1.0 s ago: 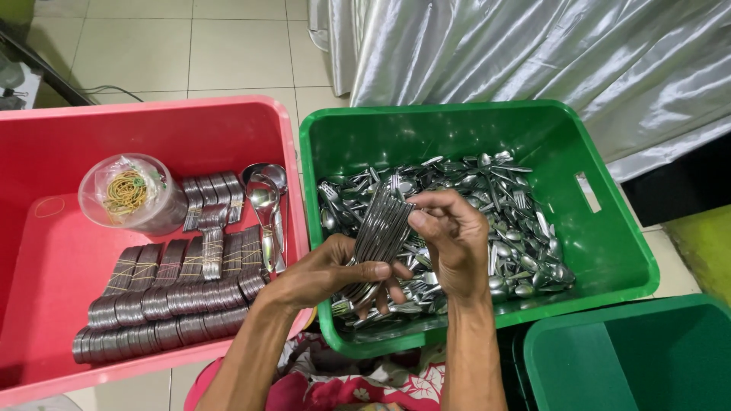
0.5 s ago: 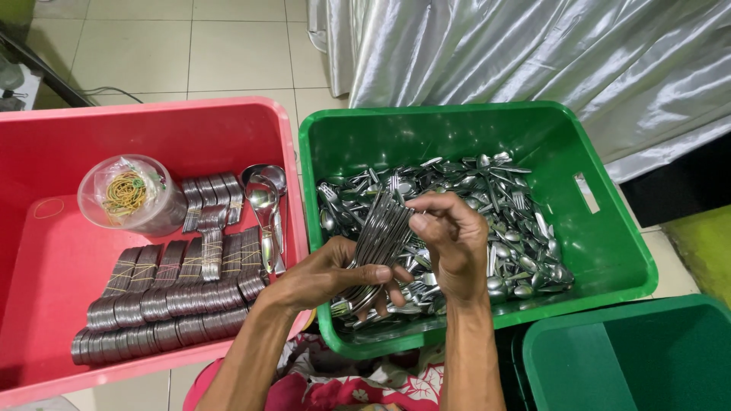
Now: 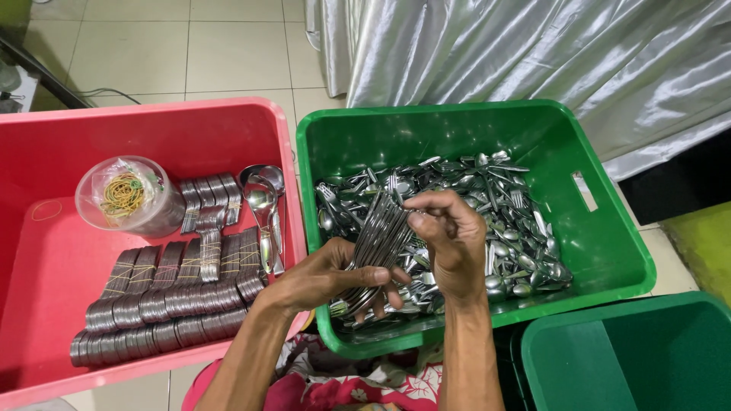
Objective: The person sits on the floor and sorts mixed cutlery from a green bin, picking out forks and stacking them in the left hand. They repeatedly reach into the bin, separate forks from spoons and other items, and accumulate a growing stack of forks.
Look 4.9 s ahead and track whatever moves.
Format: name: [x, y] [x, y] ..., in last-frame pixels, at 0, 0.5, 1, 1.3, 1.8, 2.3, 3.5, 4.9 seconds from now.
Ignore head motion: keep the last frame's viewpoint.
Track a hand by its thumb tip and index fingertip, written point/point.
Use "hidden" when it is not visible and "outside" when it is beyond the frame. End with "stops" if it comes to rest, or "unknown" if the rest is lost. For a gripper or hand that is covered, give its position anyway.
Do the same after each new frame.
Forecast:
right hand: [415, 221]/[414, 208] [417, 218]/[411, 209] [410, 225]/[410, 213] [409, 223]/[405, 211] [403, 223]/[403, 207] [408, 223]/[403, 213] [397, 221]/[394, 201] [404, 202]/[393, 194]

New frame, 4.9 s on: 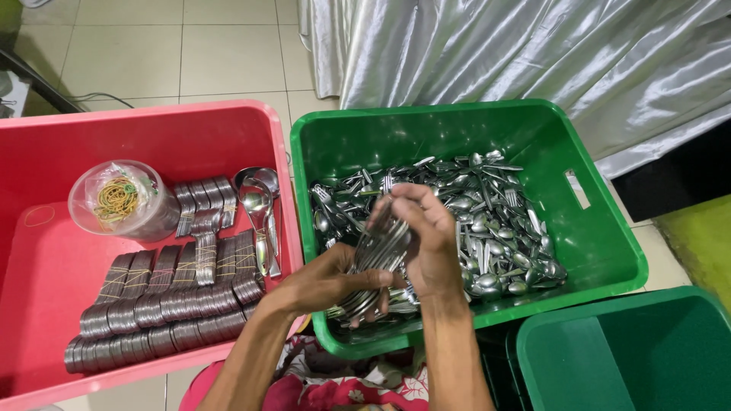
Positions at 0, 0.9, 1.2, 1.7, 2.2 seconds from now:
stack of metal forks: [378, 253] [334, 217] [332, 211] [398, 262] [406, 260]
left hand: [387, 275]/[383, 294] [354, 208]/[369, 221] [354, 202]/[366, 221] [413, 280]/[408, 306] [414, 282]/[408, 307]
right hand: [396, 202]/[386, 194] [326, 282]/[372, 189] [326, 266]/[351, 192] [424, 180]/[417, 223] [440, 179]/[439, 227]

